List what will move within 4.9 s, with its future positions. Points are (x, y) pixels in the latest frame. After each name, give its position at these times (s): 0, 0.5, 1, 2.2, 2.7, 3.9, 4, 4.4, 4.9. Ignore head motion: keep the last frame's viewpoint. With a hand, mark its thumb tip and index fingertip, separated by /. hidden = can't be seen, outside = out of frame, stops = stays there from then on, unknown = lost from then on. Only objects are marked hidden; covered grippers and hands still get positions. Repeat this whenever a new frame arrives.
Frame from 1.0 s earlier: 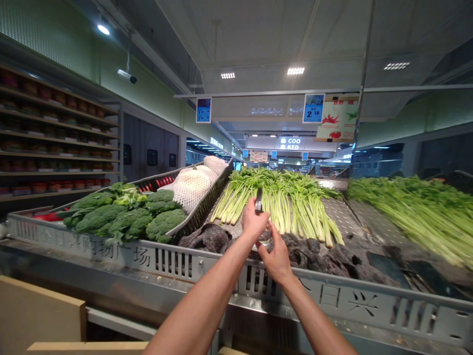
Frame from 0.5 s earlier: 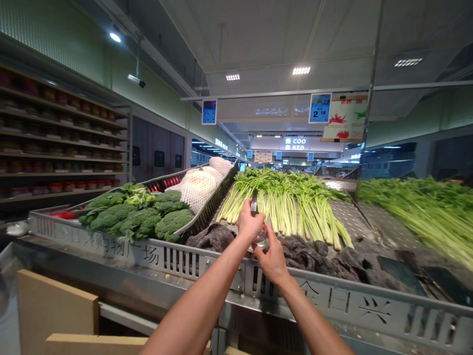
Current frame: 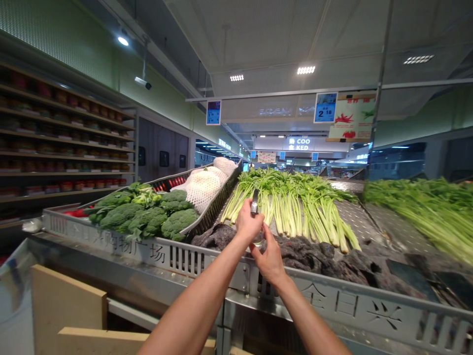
clear spray bottle with black nozzle: (256, 230) (251, 231) (251, 233) (265, 239) (271, 242) (290, 239) (291, 239) (302, 242) (314, 249)
left hand: (259, 215)/(255, 204) (253, 216)/(250, 204) (252, 220)/(248, 207) (271, 231)/(262, 212) (274, 255)/(273, 235) (289, 246)/(282, 237) (289, 246)/(282, 238) (301, 250)/(296, 238) (311, 257)/(303, 240)
right hand: (252, 244)/(262, 221) (248, 246)/(256, 223) (247, 250)/(254, 227) (265, 250)/(268, 229) (275, 234)/(276, 221) (290, 212)/(289, 210) (292, 213)/(290, 210) (303, 211)/(301, 210) (314, 216)/(312, 214)

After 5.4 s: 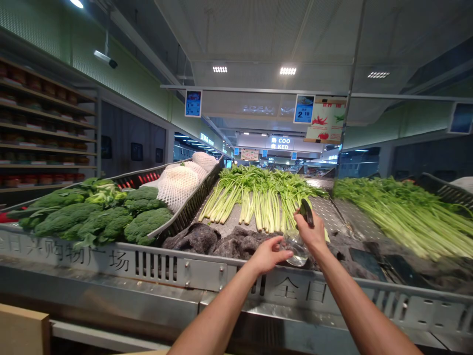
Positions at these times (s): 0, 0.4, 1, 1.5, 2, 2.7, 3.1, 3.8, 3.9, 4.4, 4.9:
clear spray bottle with black nozzle: (297, 246) (310, 248) (320, 256) (317, 256) (317, 254) (318, 256) (297, 247) (286, 247) (286, 247) (287, 246) (275, 241)
left hand: (293, 254)/(285, 238) (303, 260)/(295, 241) (310, 268)/(303, 250) (322, 273)/(308, 246) (320, 275)/(307, 246) (319, 274)/(306, 246) (298, 265)/(289, 238) (288, 265)/(282, 240) (288, 264)/(281, 239) (288, 263)/(280, 238) (275, 259)/(266, 233)
right hand: (297, 213)/(296, 212) (310, 217)/(308, 216) (322, 224)/(321, 222) (316, 225)/(315, 225) (316, 225)/(315, 224) (317, 227)/(317, 224) (301, 220)/(299, 218) (288, 220)/(288, 217) (288, 219)/(287, 217) (287, 219)/(286, 217) (275, 213)/(274, 213)

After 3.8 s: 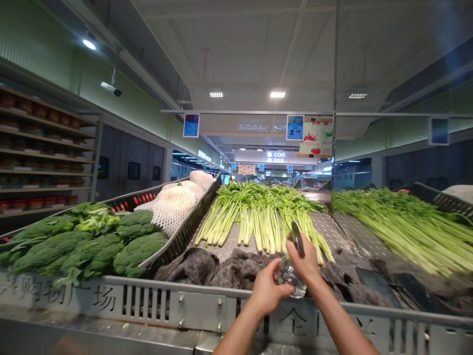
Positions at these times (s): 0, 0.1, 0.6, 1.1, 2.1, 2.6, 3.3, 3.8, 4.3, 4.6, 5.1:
clear spray bottle with black nozzle: (290, 272) (289, 273) (291, 271) (277, 266) (261, 261) (249, 263) (239, 231) (230, 210) (234, 208) (236, 206) (230, 204)
left hand: (294, 294)/(285, 263) (294, 294)/(284, 263) (294, 292)/(283, 262) (279, 287)/(268, 257) (262, 276)/(251, 249) (251, 280)/(240, 251) (244, 240)/(232, 224) (237, 218)/(228, 209) (237, 217)/(230, 208) (239, 213)/(232, 205) (232, 210)/(227, 203)
right hand: (290, 241)/(289, 238) (289, 241)/(288, 238) (288, 240)/(287, 237) (275, 235)/(274, 234) (259, 228)/(259, 227) (247, 229)/(247, 229) (238, 207)/(239, 208) (231, 193)/(231, 193) (234, 191)/(235, 190) (236, 189)/(237, 189) (229, 190)/(232, 186)

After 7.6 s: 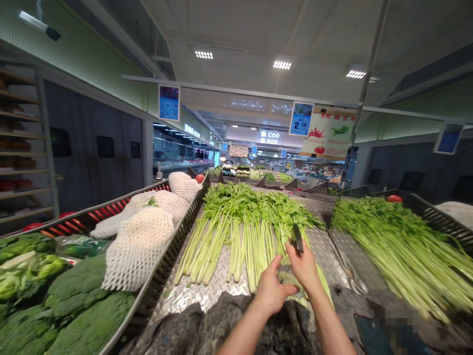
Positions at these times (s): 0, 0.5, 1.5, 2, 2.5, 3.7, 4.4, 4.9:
clear spray bottle with black nozzle: (288, 272) (304, 280) (303, 287) (284, 283) (266, 274) (246, 279) (225, 286) (215, 289)
left hand: (298, 293)/(280, 257) (315, 301)/(295, 263) (312, 311)/(295, 270) (291, 302)/(276, 264) (273, 292)/(259, 258) (252, 298)/(241, 262) (228, 308)/(222, 268) (221, 314)/(212, 272)
right hand: (288, 243)/(289, 239) (306, 249)/(305, 246) unknown

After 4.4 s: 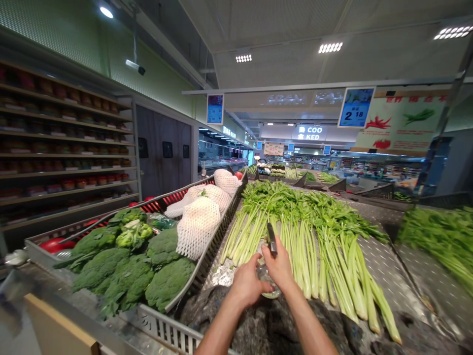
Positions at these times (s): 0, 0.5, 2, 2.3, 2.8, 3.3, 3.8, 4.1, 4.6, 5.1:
clear spray bottle with black nozzle: (267, 271) (258, 272) (278, 257) (285, 256) (296, 264) (304, 267) (315, 266) (324, 271) (338, 276) (353, 284)
left hand: (270, 291)/(263, 256) (264, 293)/(255, 257) (284, 274)/(273, 243) (291, 274)/(280, 242) (303, 281)/(291, 246) (312, 285)/(299, 249) (323, 287)/(308, 250) (331, 291)/(315, 252) (346, 298)/(329, 256) (364, 310)/(343, 264)
right hand: (265, 245)/(265, 235) (256, 244)/(257, 236) (279, 231)/(278, 225) (286, 232)/(287, 224) (296, 236)/(298, 228) (305, 237)/(306, 232) (316, 239)/(316, 232) (324, 241)/(324, 238) (340, 246)/(340, 240) (357, 253)/(358, 247)

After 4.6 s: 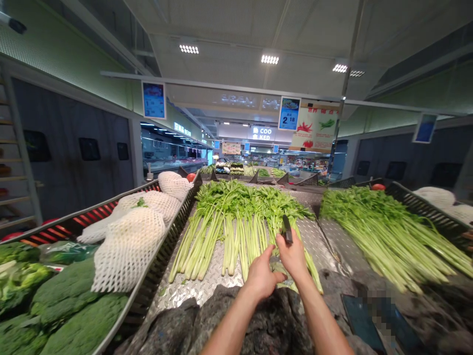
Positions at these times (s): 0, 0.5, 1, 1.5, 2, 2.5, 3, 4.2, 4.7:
clear spray bottle with black nozzle: (279, 261) (290, 264) (303, 271) (302, 273) (285, 272) (268, 270) (256, 269) (223, 267) (209, 263)
left hand: (285, 279)/(273, 245) (298, 284)/(284, 249) (310, 293)/(295, 256) (310, 295)/(295, 256) (291, 291)/(279, 253) (274, 288)/(263, 252) (260, 286)/(251, 251) (225, 283)/(217, 251) (213, 279)/(204, 248)
right hand: (280, 234)/(281, 228) (291, 237)/(293, 231) (304, 244)/(304, 240) (304, 245)/(305, 241) (286, 242)/(287, 238) (269, 240)/(271, 234) (256, 238)/(258, 232) (221, 236)/(224, 230) (209, 234)/(211, 228)

